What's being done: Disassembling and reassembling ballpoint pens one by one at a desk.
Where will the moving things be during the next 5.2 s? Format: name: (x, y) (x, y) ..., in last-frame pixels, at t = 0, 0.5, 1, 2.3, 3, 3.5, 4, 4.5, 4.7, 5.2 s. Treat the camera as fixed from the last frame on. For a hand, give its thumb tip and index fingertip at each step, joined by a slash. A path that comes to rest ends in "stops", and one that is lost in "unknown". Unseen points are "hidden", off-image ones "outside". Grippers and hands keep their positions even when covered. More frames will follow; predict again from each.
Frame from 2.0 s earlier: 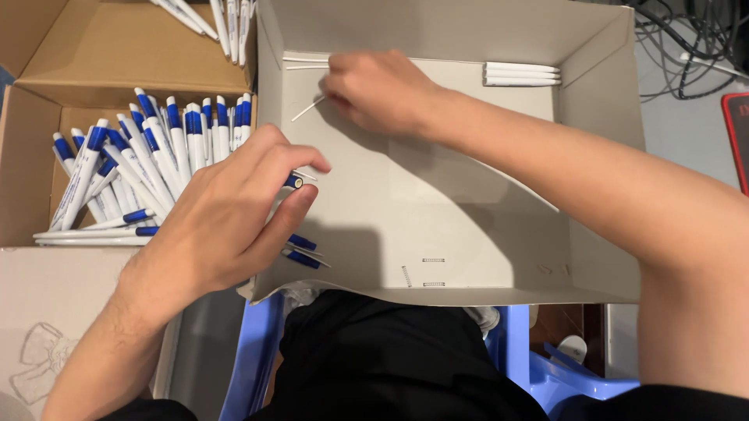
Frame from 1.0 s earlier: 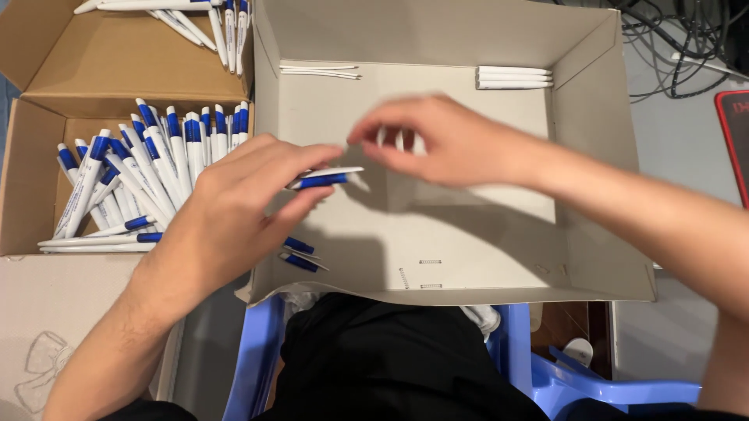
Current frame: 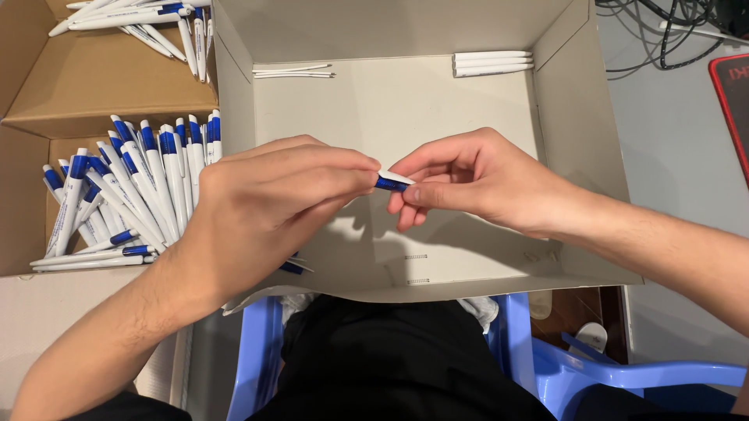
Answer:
blue pen top with white clip: (391, 181) (365, 188) (331, 230) (292, 261) stops
small cream pen plunger: hidden (404, 188) (439, 206) hidden hidden hidden hidden hidden hidden hidden
white ballpoint pen barrel: hidden hidden hidden hidden hidden (81, 103) (408, 191) (421, 187) (417, 187) (415, 187)
left hand: (359, 186)/(366, 187) (355, 194)/(364, 175) (304, 214)/(289, 239) (136, 106)/(127, 109) (146, 150)/(135, 139) outside (368, 209)/(370, 200) (363, 202)/(372, 186) stops
right hand: (408, 195)/(382, 184) (410, 196)/(389, 192) (446, 211)/(454, 218) (542, 245)/(563, 253) (535, 257)/(548, 259) (513, 240)/(529, 241) (449, 189)/(434, 188) (454, 200)/(435, 183) (452, 197)/(435, 190) (458, 188)/(463, 206)

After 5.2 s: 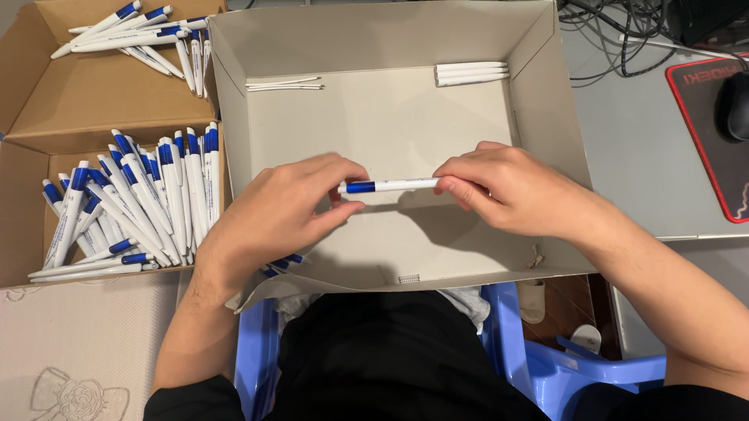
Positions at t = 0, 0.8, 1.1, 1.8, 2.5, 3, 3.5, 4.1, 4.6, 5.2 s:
white ballpoint pen barrel: (404, 185) (400, 194) (402, 199) (403, 203) (403, 187) (408, 189) stops
left hand: (357, 204)/(361, 185) (356, 199)/(362, 187) (360, 207)/(366, 200) (364, 219)/(353, 222) (368, 219)/(376, 175) (357, 202)/(368, 193) (358, 202)/(364, 202) (356, 203)/(368, 202) (358, 204)/(361, 209) (358, 203)/(366, 201)
right hand: (443, 185)/(449, 202) (440, 202)/(429, 200) (439, 209)/(431, 209) (449, 194)/(444, 209) (438, 192)/(447, 199) (436, 196)/(434, 193) (437, 192)/(436, 196) (438, 191)/(442, 198) (439, 191)/(444, 200) (439, 198)/(442, 191)

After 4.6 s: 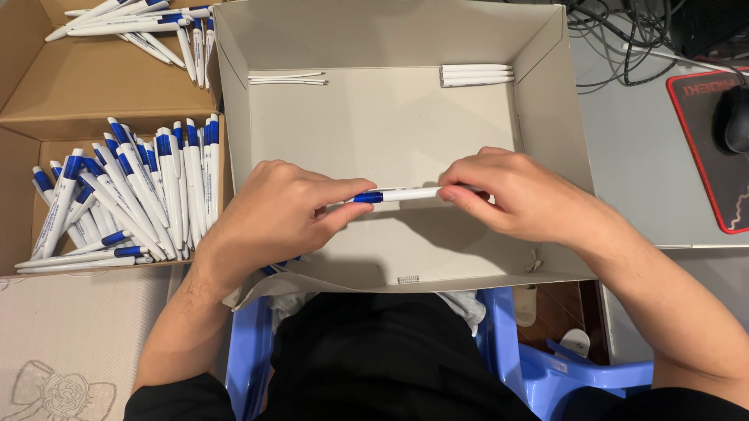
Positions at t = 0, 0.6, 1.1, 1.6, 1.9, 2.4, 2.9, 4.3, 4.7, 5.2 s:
white ballpoint pen barrel: (413, 193) (417, 193) (418, 193) (425, 190) (424, 192) (424, 190) (422, 193) (429, 190) stops
left hand: (363, 203)/(366, 208) (363, 203)/(371, 200) (369, 204)/(383, 200) (362, 212)/(382, 191) (358, 211)/(376, 192) (359, 210)/(376, 191) (359, 211)/(377, 193) (361, 213)/(384, 195) stops

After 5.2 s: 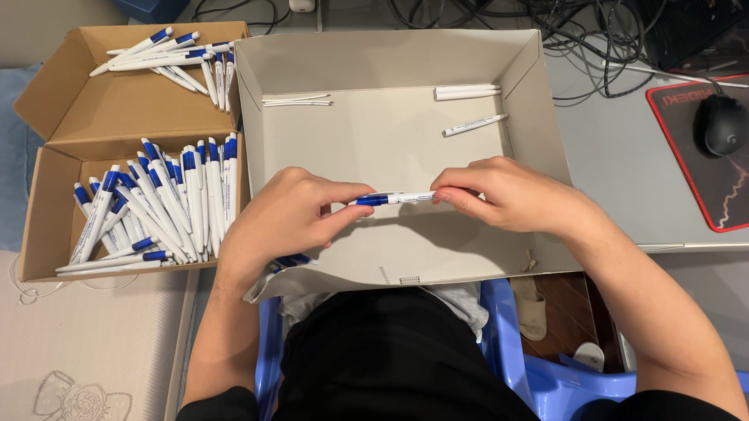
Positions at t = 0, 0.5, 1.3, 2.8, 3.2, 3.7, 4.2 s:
white ballpoint pen barrel: (421, 196) (428, 191) (383, 176) hidden hidden (433, 102) (440, 90)
blue pen top with white clip: hidden (372, 196) (349, 181) (302, 188) (283, 174) (273, 176) (269, 177)
thin white ink refill: hidden hidden hidden (366, 183) (353, 166) (346, 167) (346, 168)
small metal spring: hidden hidden hidden (398, 169) (382, 152) (374, 151) (374, 154)
white ballpoint pen barrel: (474, 125) (474, 125) (474, 125) (474, 125) (474, 125) (474, 125) (458, 125)
left hand: (362, 213)/(382, 197) (358, 209)/(377, 196) (359, 195)/(341, 186) (310, 199)/(298, 186) (297, 187)/(279, 173) (287, 188)/(269, 174) (287, 187)/(267, 175)
right hand: (442, 190)/(445, 206) (446, 197)/(444, 191) (438, 183)/(435, 170) (483, 151)/(478, 139) (490, 96)/(484, 84) (473, 103)/(481, 109) (468, 112)/(481, 109)

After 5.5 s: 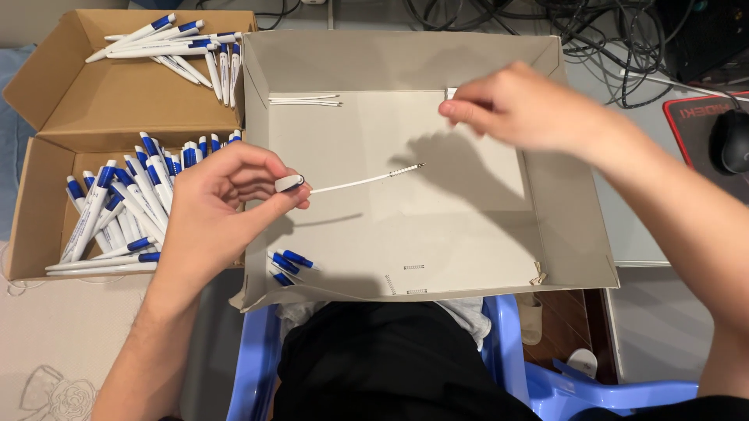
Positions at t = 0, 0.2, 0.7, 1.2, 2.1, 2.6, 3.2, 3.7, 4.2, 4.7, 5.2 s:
blue pen top with white clip: (289, 182) (298, 180) (299, 180) (291, 178) (286, 178) (287, 177) (257, 156) (264, 164) (269, 169) (367, 193) (389, 196)
thin white ink refill: (367, 180) (369, 175) (367, 178) (359, 181) (356, 184) (351, 182) (347, 131) (298, 109) (306, 105) stops
small metal spring: (404, 171) (406, 165) (405, 170) (416, 174) (416, 254) (416, 288) stops
left hand: (304, 195)/(287, 181) (299, 190)/(294, 174) (298, 190)/(292, 176) (290, 188)/(286, 172) (288, 189)/(280, 175) (292, 187)/(281, 173) (270, 170)/(251, 154) (274, 179)/(261, 172) (278, 179)/(267, 173) (351, 200)/(355, 181) (343, 190)/(362, 178)
right hand: (445, 112)/(451, 130) (429, 151)/(424, 185) (423, 173)/(415, 183) (426, 177)/(427, 187) (420, 279)/(420, 286) (401, 178)/(394, 147) (372, 123)/(370, 134) (317, 102)/(329, 100) (326, 125)/(350, 127) (393, 210)/(369, 178) (405, 218)/(388, 215)

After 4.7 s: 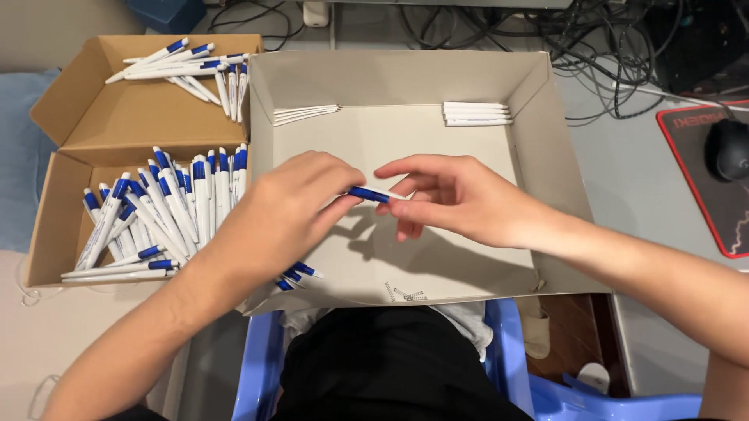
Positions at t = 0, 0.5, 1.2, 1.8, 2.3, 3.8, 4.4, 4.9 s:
blue pen top with white clip: (371, 194) (392, 197) (319, 254) (307, 252) (307, 252) (307, 252) (307, 252) hidden
left hand: (355, 200)/(360, 183) (348, 191)/(366, 180) (279, 235)/(287, 256) (199, 131)/(190, 121) (212, 165)/(201, 152) (390, 218)/(389, 200) (384, 212)/(393, 203) (384, 223)/(390, 206)
right hand: (396, 210)/(373, 180) (408, 219)/(391, 216) (529, 242)/(527, 245) (558, 254)/(556, 258) (500, 243)/(513, 243) (450, 204)/(439, 203) (454, 202)/(447, 201) (452, 198)/(455, 214)

